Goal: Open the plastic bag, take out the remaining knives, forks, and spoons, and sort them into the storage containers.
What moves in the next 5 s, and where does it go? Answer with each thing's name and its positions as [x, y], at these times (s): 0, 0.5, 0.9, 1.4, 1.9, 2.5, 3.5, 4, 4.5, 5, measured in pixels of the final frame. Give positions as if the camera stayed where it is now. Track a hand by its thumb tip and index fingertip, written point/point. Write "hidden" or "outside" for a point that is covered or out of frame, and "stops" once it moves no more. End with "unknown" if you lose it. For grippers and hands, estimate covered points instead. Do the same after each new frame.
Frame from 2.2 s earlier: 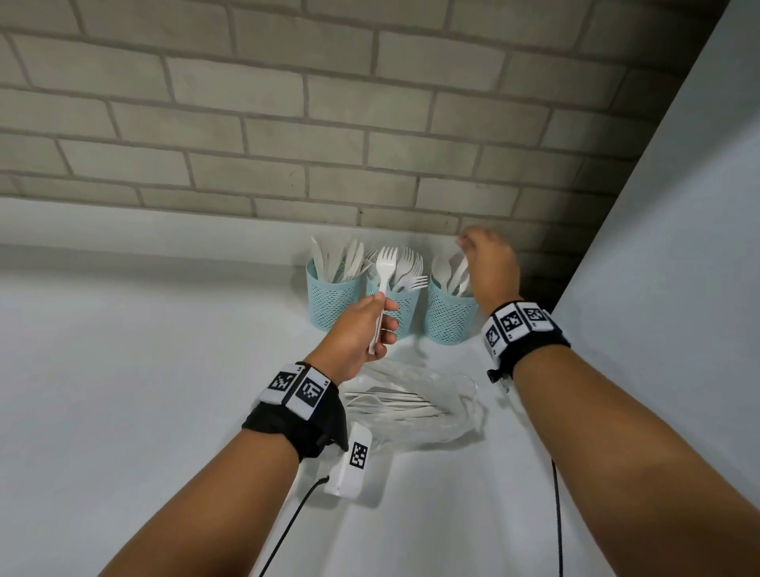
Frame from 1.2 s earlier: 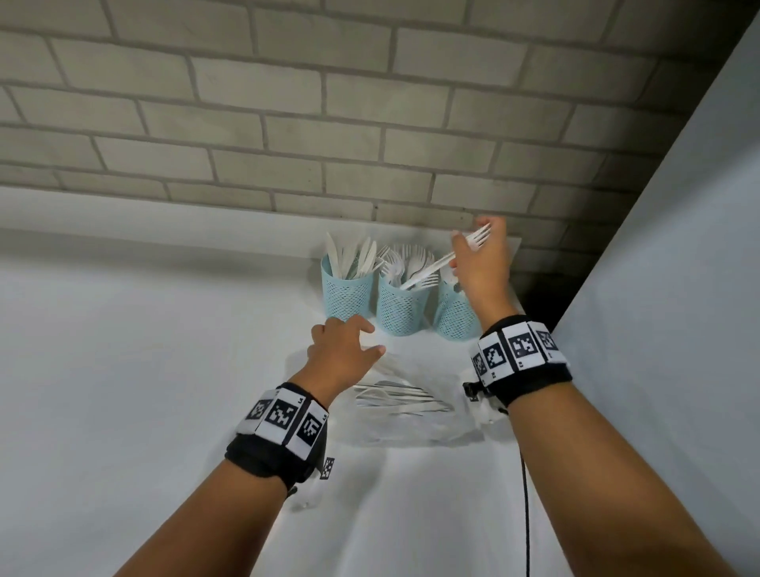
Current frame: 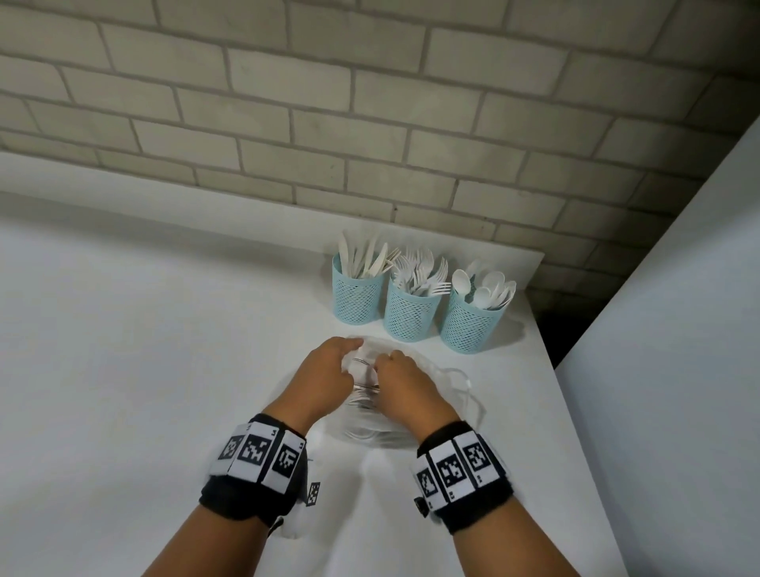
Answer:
clear plastic bag of cutlery: [382, 410] [384, 415] [377, 418] [386, 417] [399, 434] stops
bunch of white plastic knives: hidden hidden hidden [382, 370] [394, 327] [381, 345] [380, 342] [384, 340] [363, 302] [351, 283]
white plastic fork: hidden hidden hidden hidden hidden hidden hidden hidden [377, 342] [348, 318]
white plastic spoon: hidden hidden hidden hidden [414, 316] [403, 338] [404, 361] [407, 361] [380, 335] [356, 312]
left hand: [341, 371]/[361, 335] [348, 376]/[370, 340] [346, 371]/[367, 341] [346, 374]/[361, 337] [399, 332]/[415, 350] [398, 350]/[420, 356] [395, 364]/[406, 364] [399, 371]/[419, 371] [383, 338]/[394, 335] [367, 329]/[368, 332]
right hand: [378, 386]/[378, 368] [369, 393]/[378, 371] [367, 388]/[370, 372] [392, 383]/[385, 378] [388, 303]/[381, 304] [383, 318]/[383, 314] [397, 331]/[403, 321] [386, 323]/[390, 310] [348, 278]/[359, 236] [342, 263]/[345, 269]

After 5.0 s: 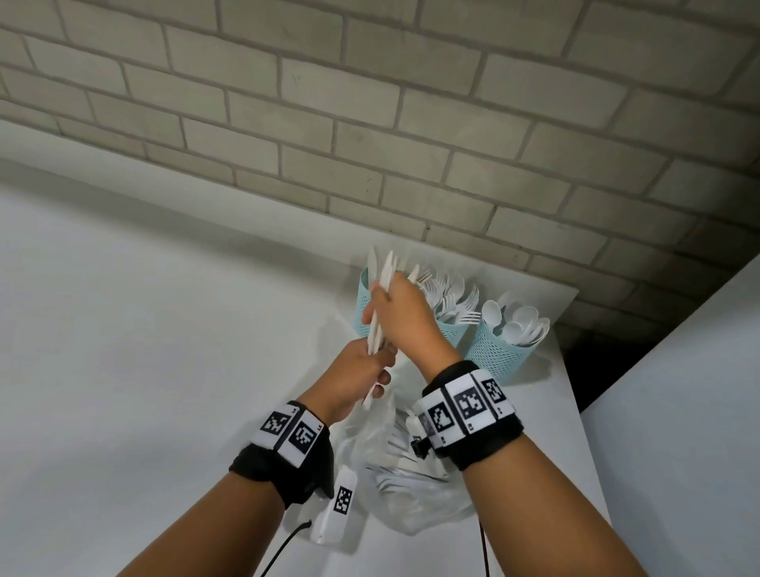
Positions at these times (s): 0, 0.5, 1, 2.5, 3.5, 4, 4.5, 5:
bunch of white plastic knives: [380, 303] [431, 227] [381, 272] hidden hidden hidden hidden hidden
white plastic fork: [373, 340] [348, 313] [336, 317] [346, 317] [424, 351] [444, 301] [437, 283] [440, 273]
white plastic spoon: [382, 334] [361, 309] [349, 310] [359, 318] [444, 350] [566, 304] hidden hidden
left hand: [391, 353]/[392, 357] [349, 329]/[361, 333] [344, 318]/[361, 324] [349, 320]/[370, 318] [416, 348]/[431, 352] [451, 308]/[455, 289] [440, 256]/[453, 244] [443, 263]/[448, 257]
right hand: [374, 282]/[374, 288] [447, 201]/[443, 200] [399, 252]/[397, 222] [405, 257]/[410, 244] [465, 312]/[457, 308] [588, 281]/[610, 267] [532, 298]/[535, 285] [514, 308]/[506, 304]

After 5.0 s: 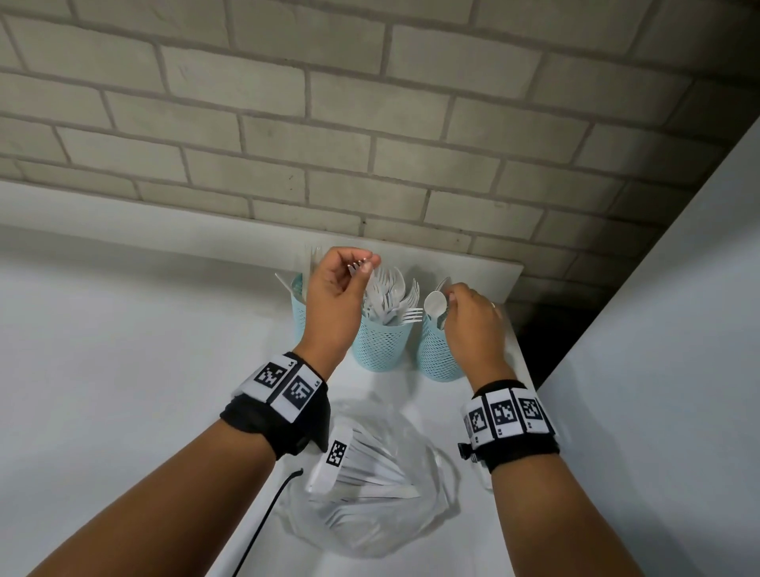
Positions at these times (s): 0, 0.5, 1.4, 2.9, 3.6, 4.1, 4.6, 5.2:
clear plastic bag of cutlery: [374, 482] [374, 482] [350, 483] [357, 525] stops
bunch of white plastic spoons: hidden hidden hidden [381, 362] [373, 371] [373, 377] [391, 363] [413, 367]
bunch of white plastic forks: hidden hidden hidden [368, 367] [358, 375] [348, 364] [365, 349] [368, 336]
left hand: [368, 264]/[370, 258] [380, 310]/[376, 276] [321, 427]/[330, 410] [367, 392]/[387, 399] [362, 394]/[381, 399] [351, 377]/[370, 382] [369, 360]/[382, 372] [371, 350]/[384, 351]
right hand: [455, 298]/[448, 294] [449, 292]/[446, 280] [338, 441]/[340, 425] [356, 360]/[346, 364] [380, 349]/[368, 341] [377, 348]/[395, 328] [384, 329]/[400, 311] [433, 311]/[428, 306]

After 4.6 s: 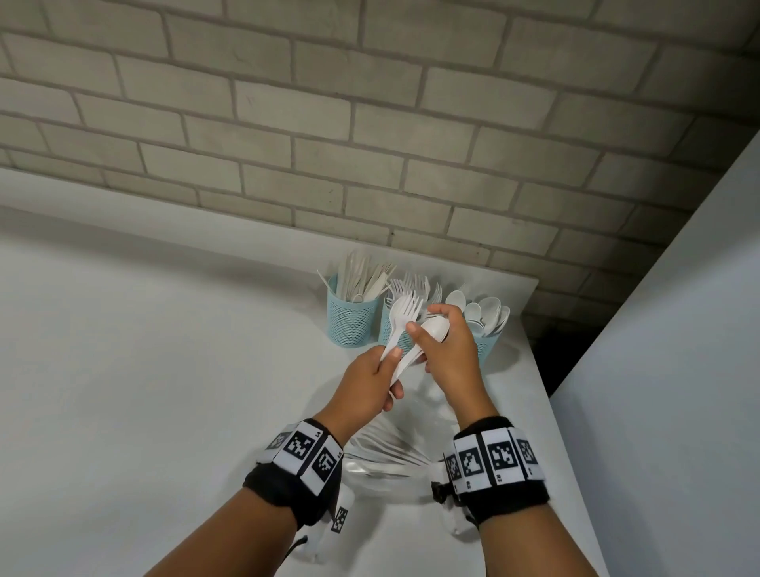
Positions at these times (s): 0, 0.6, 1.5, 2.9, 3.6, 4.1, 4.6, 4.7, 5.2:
clear plastic bag of cutlery: [389, 452] [389, 452] [389, 452] [389, 452] [402, 442] [396, 447] [372, 459] [369, 461] [368, 465]
bunch of white plastic spoons: [416, 350] [435, 357] [424, 351] hidden hidden hidden hidden hidden hidden
bunch of white plastic forks: [394, 335] [397, 326] [403, 323] [411, 315] [435, 290] hidden hidden hidden hidden
left hand: [398, 344]/[408, 357] [399, 337]/[409, 341] [402, 336]/[414, 359] [400, 325]/[419, 344] [369, 385]/[373, 387] [361, 394]/[364, 399] [339, 408]/[358, 382] [337, 405]/[359, 380] [335, 408]/[365, 381]
right hand: [411, 319]/[425, 305] [454, 308]/[450, 303] [452, 301]/[433, 311] [428, 260]/[445, 245] [462, 252]/[457, 250] [414, 296]/[417, 276] [382, 436]/[380, 430] [376, 458]/[376, 445] [361, 447]/[370, 446]

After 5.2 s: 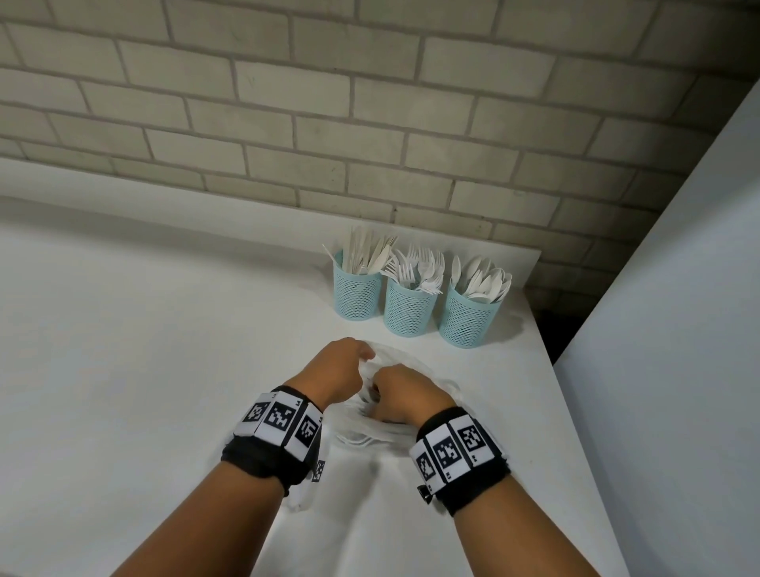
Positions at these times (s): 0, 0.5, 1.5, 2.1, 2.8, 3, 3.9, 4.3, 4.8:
clear plastic bag of cutlery: [378, 419] [378, 415] [373, 406] [391, 411] stops
bunch of white plastic forks: hidden hidden hidden [420, 325] [396, 320] [395, 326] [418, 309] [421, 306] [466, 228]
bunch of white plastic spoons: hidden hidden hidden [426, 314] [408, 311] [401, 315] [388, 318] [381, 313] [375, 287]
left hand: [345, 371]/[372, 347] [355, 369]/[374, 349] [341, 368]/[371, 346] [390, 330]/[393, 322] [404, 337]/[416, 345] [395, 337]/[410, 344] [393, 331]/[386, 325] [396, 314]/[393, 328] [373, 292]/[387, 302]
right hand: [371, 407]/[379, 405] [359, 399]/[361, 386] [372, 378]/[384, 372] [410, 327]/[401, 316] [406, 303]/[389, 313] [405, 309]/[399, 305] [382, 298]/[416, 285] [412, 297]/[417, 285] [480, 211]/[480, 201]

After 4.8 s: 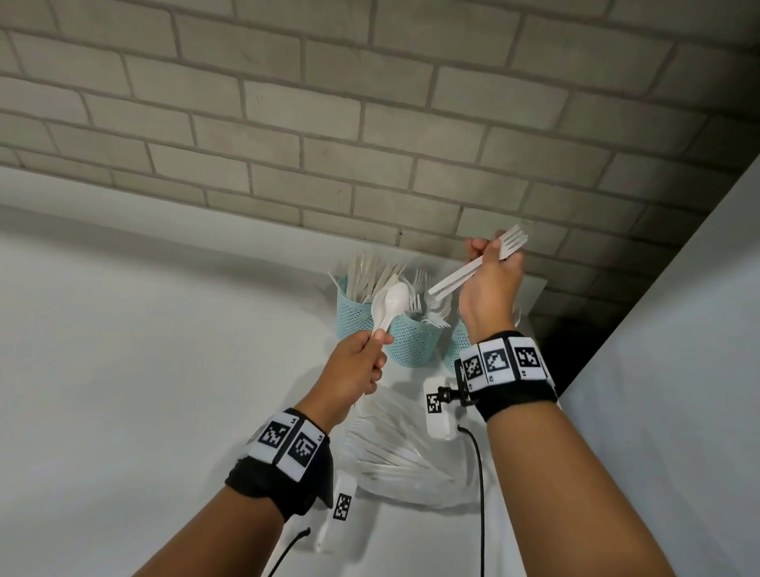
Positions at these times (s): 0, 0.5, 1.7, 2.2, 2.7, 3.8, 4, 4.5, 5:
clear plastic bag of cutlery: [404, 454] [404, 454] [404, 454] [404, 454] [405, 458] [373, 453] [373, 446] [372, 445] [366, 447]
bunch of white plastic spoons: [384, 324] [375, 327] [390, 350] [408, 351] [541, 267] hidden hidden hidden hidden
left hand: [381, 329]/[395, 339] [368, 329]/[387, 340] [384, 339]/[404, 352] [404, 355]/[407, 365] [398, 391]/[383, 388] [354, 396]/[368, 371] [344, 395]/[372, 370] [348, 389]/[376, 367] [344, 389]/[368, 365]
right hand: [493, 246]/[494, 237] [438, 277]/[431, 256] [389, 321]/[390, 311] [408, 314]/[416, 305] [568, 233]/[576, 231] [361, 428]/[349, 413] [365, 429]/[370, 395] [359, 431]/[376, 415] [359, 424]/[370, 414]

